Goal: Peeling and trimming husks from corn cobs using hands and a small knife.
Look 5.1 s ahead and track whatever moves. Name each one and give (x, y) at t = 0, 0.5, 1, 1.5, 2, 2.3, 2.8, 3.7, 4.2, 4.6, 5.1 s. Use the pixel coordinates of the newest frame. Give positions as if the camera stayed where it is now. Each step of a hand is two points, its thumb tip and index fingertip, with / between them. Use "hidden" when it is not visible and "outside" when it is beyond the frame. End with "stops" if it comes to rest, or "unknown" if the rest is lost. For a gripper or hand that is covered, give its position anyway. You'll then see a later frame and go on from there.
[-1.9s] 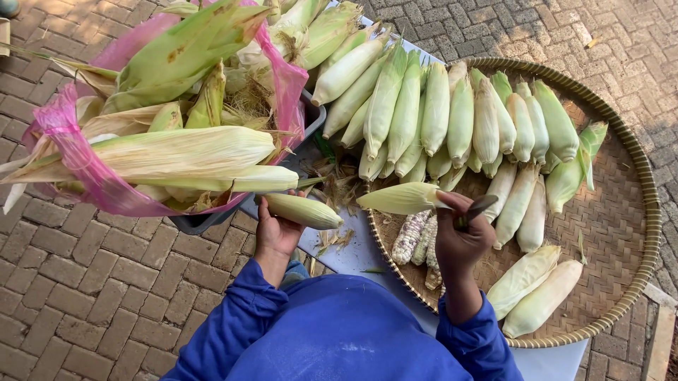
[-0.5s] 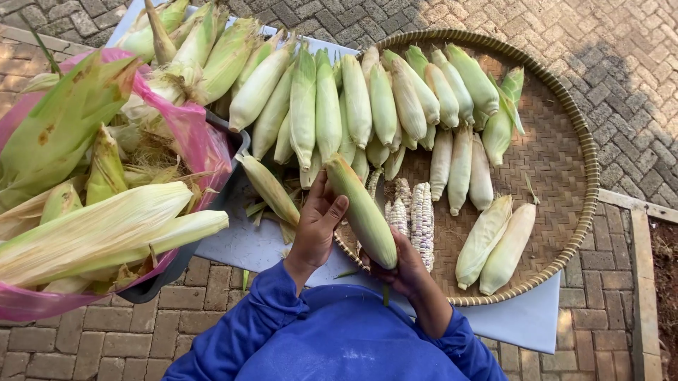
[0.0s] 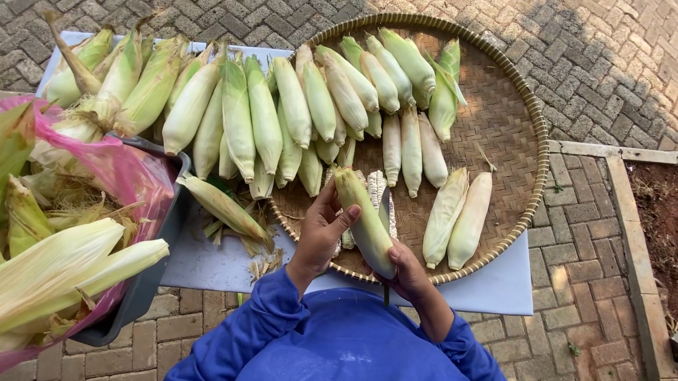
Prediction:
small pale green corn cob: (364, 222) (445, 171) (468, 105) (451, 110) stops
small knife with green handle: (386, 233) (468, 197) (497, 106) (359, 201) (274, 271) (271, 264) (241, 243) (249, 244) (241, 243) (234, 243) (234, 243)
large green corn cob in husk: (445, 90) (445, 90) (445, 90) (445, 90) (445, 90) (445, 90) (445, 90) (470, 112) (266, 201) (266, 198) (258, 237)
left hand: (356, 208)/(346, 171) (349, 207)/(345, 173) (309, 238)/(312, 217) (324, 238)/(327, 216) (268, 255)/(269, 247) (268, 251)/(265, 240) (234, 238)/(231, 231) (262, 251)/(263, 227) (207, 187)/(224, 157) (180, 233)/(172, 172) (160, 222)/(195, 211)
right hand: (394, 245)/(367, 242) (456, 192)/(446, 188) (474, 112)/(486, 113) (369, 229)/(363, 195) (452, 98)/(481, 79) (451, 83)/(455, 82) (277, 233)/(276, 221) (497, 158)/(466, 153) (351, 231)/(337, 218) (333, 207)/(319, 236) (363, 261)/(320, 228)

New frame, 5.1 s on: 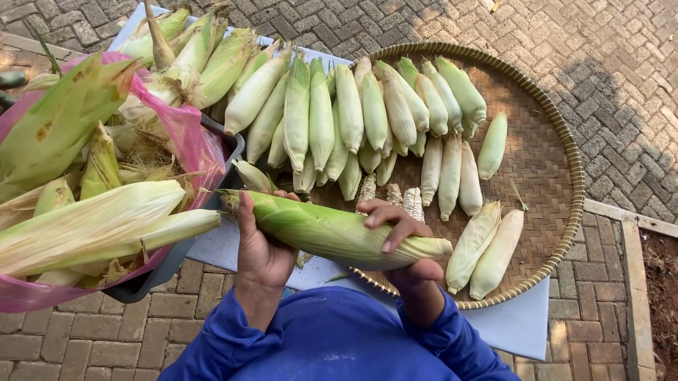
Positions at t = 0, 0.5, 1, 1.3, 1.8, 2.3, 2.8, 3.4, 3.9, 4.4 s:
large green corn cob in husk: (331, 231) (329, 243) (347, 282) (365, 254) (323, 290) (324, 310) (332, 328) (330, 327) (331, 319) (320, 265)
left hand: (231, 198)/(257, 194) (229, 215)/(240, 212) (243, 320)/(285, 238) (308, 328)/(319, 242) (275, 325)/(291, 291) (283, 306)/(280, 310) (285, 348)/(276, 352) (279, 341)/(282, 349) (281, 330)/(284, 346) (292, 311)/(296, 264)
right hand: (436, 274)/(390, 234) (483, 226)/(451, 263) (479, 208)/(485, 183) (467, 187)/(456, 167) (373, 263)/(385, 247) (372, 275)/(392, 285) (372, 283)/(381, 304) (374, 274)/(364, 303) (371, 270)/(368, 296) (372, 227)/(363, 233)

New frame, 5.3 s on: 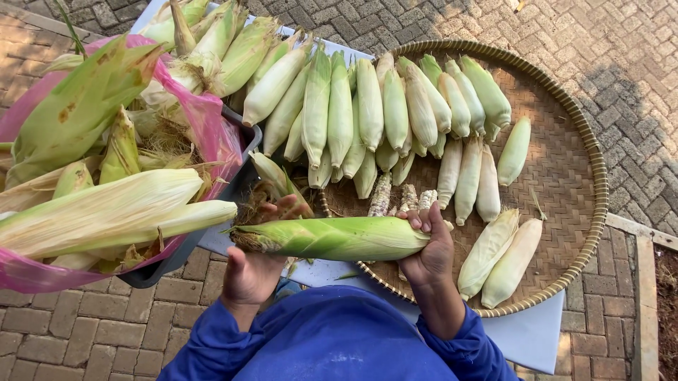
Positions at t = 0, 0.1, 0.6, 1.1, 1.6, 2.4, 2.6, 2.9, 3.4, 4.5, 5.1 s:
large green corn cob in husk: (337, 239) (346, 239) (352, 253) (327, 286) (354, 255) (364, 260) (380, 258) (415, 261) (557, 224) (482, 207) (378, 218)
wide cream corn husk: (103, 205) (103, 205) (103, 205) (103, 205) (103, 205) (103, 205) (103, 205) (103, 205) (103, 205) (126, 191) (111, 200)
left hand: (239, 247)/(285, 209) (252, 216)/(274, 213) (251, 197)/(260, 221) (222, 240)/(231, 275) (291, 229)/(294, 210) (321, 264)/(316, 219) (308, 267)/(318, 223) (275, 238)/(292, 260) (273, 211)/(272, 226) (108, 173)/(44, 158) (350, 226)/(341, 176)
right hand: (443, 206)/(431, 229) (452, 220)/(435, 238) (468, 249)/(461, 270) (460, 255)/(439, 294) (455, 243)/(436, 249) (466, 229)/(456, 234) (502, 224)/(488, 230) (575, 227)/(554, 236) outside (657, 228)/(625, 222) (471, 214)/(462, 218)

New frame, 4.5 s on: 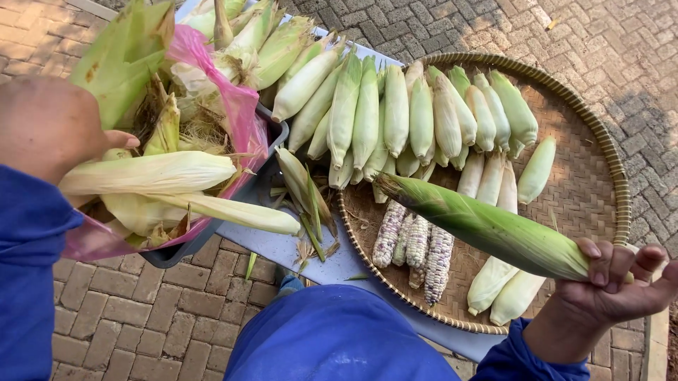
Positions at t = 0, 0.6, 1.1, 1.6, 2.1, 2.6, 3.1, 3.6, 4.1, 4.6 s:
large green corn cob in husk: (493, 229) (385, 227) (376, 215) (321, 251) (268, 310) (226, 325) (187, 340) outside outside (95, 224)
yellow-green corn husk shell: (300, 185) (300, 185) (300, 185) (300, 185) (300, 185) (286, 180) (369, 122) (90, 173) (114, 166) (164, 175)
narrow cream corn husk shell: (233, 212) (233, 212) (233, 212) (233, 212) (233, 212) (275, 192) (300, 138) (107, 180) (126, 178) (170, 189)
wide cream corn husk: (146, 174) (132, 181) (132, 181) (132, 181) (132, 181) (132, 181) (132, 181) (92, 182) (118, 182) (115, 181)
left hand: (131, 154)/(74, 134) (357, 233)/(354, 182) (340, 206)/(339, 175) (220, 264)/(279, 227) (272, 338)/(268, 282) (230, 354)/(217, 304) (195, 377)/(181, 318) outside outside/(67, 179) (63, 263)/(119, 224)
right hand: (674, 273)/(641, 262) (481, 234)/(471, 238) (420, 262)/(412, 237) (380, 292)/(388, 239) (307, 265)/(301, 247) (293, 216)/(297, 202) (317, 153)/(323, 131) (150, 204)/(111, 156) (172, 199)/(131, 171) (188, 189)/(152, 177)

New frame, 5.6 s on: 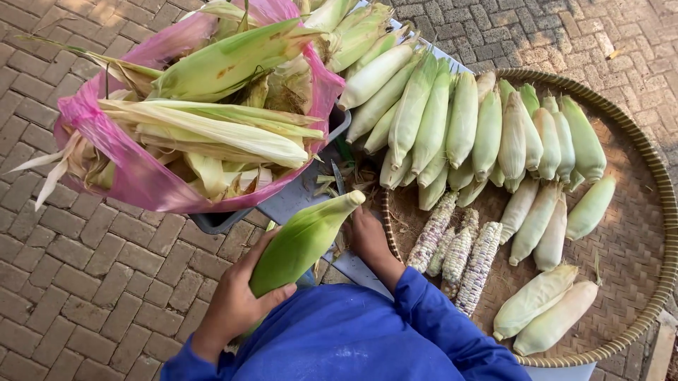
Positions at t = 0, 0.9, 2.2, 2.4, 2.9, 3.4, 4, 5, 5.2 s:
small knife with green handle: (344, 201) (342, 218) (336, 195) (339, 202) (341, 204) (343, 205) (341, 210) (337, 198) (342, 207)
large green corn cob in husk: (293, 252) (304, 231) (308, 216) (304, 214) (308, 215) (309, 214) (304, 216) (308, 212) (302, 215)
left hand: (291, 286)/(271, 226) (311, 245)/(299, 200) (330, 213)/(322, 191) (331, 216)/(322, 195) (333, 215)/(323, 192) (332, 211)/(321, 193) (329, 217)/(319, 189) (329, 214)/(320, 194) (332, 215)/(322, 196)
right hand: (344, 221)/(354, 203) (364, 248)/(349, 212) (350, 221)/(339, 190) (359, 234)/(348, 203) (352, 221)/(342, 199) (353, 220)/(348, 204) (354, 225)/(356, 224) (346, 213)/(347, 212) (349, 222)/(351, 221)

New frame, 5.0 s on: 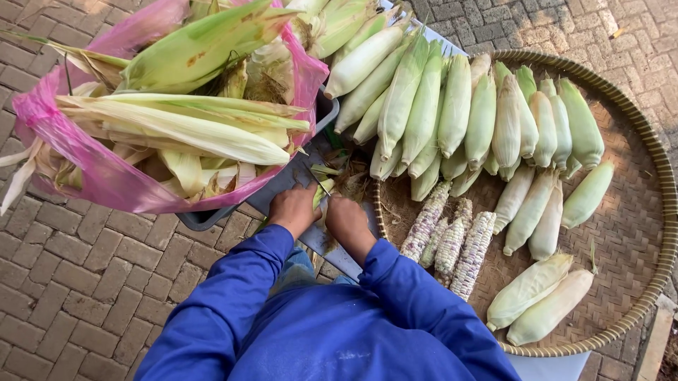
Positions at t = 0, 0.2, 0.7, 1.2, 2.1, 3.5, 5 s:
small knife with green handle: (328, 195) (334, 205) (328, 193) (329, 194) (341, 209) (327, 189) (342, 214)
right hand: (337, 210)/(339, 209) (341, 220)/(343, 218) (340, 215)/(342, 216) (337, 211)/(339, 212) (349, 225)/(354, 229) (331, 203)/(337, 208) (345, 228)/(351, 232)

